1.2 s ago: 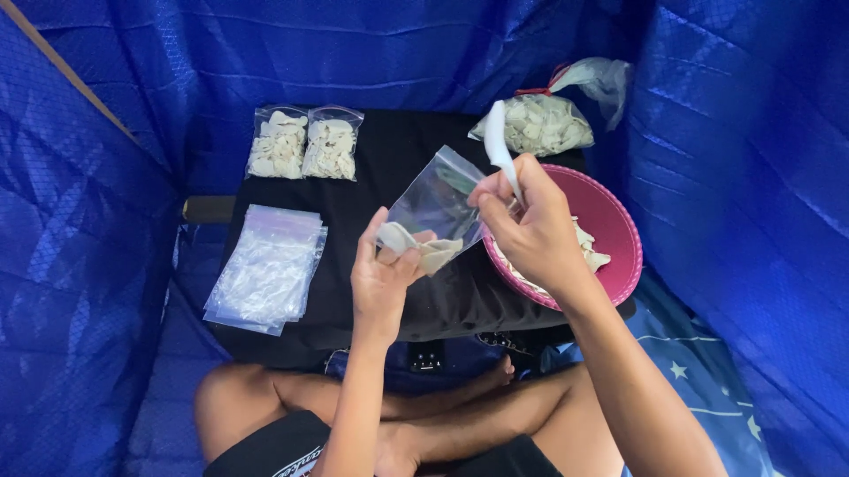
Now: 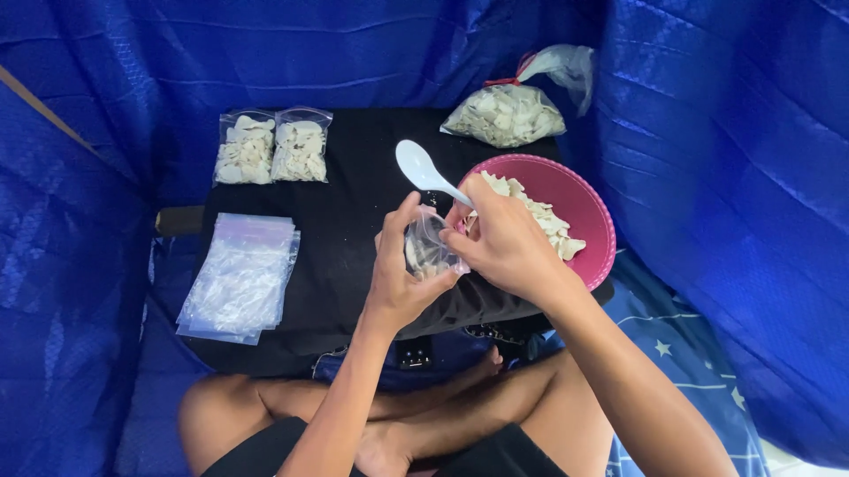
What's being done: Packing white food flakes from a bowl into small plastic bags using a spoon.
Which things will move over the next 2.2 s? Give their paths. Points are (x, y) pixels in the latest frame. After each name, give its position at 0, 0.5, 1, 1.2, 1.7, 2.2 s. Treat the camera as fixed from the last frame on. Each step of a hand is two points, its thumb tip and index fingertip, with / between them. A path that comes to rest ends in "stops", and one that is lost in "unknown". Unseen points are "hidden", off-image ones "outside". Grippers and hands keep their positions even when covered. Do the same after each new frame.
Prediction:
white plastic spoon: (432, 178) (468, 156) (507, 214) (523, 229) (506, 218) (505, 213)
partly filled small clear zip bag: (431, 246) (443, 247) (404, 239) (419, 236) (435, 235) (436, 235)
left hand: (462, 269)/(420, 196) (461, 287)/(421, 270) (419, 231)/(375, 239) (442, 254)/(418, 188) (460, 267)/(430, 193) (464, 271)/(431, 191)
right hand: (450, 236)/(462, 222) (475, 226)/(484, 210) (544, 208)/(550, 233) (554, 225)/(552, 235) (536, 213)/(536, 223) (535, 212)/(534, 219)

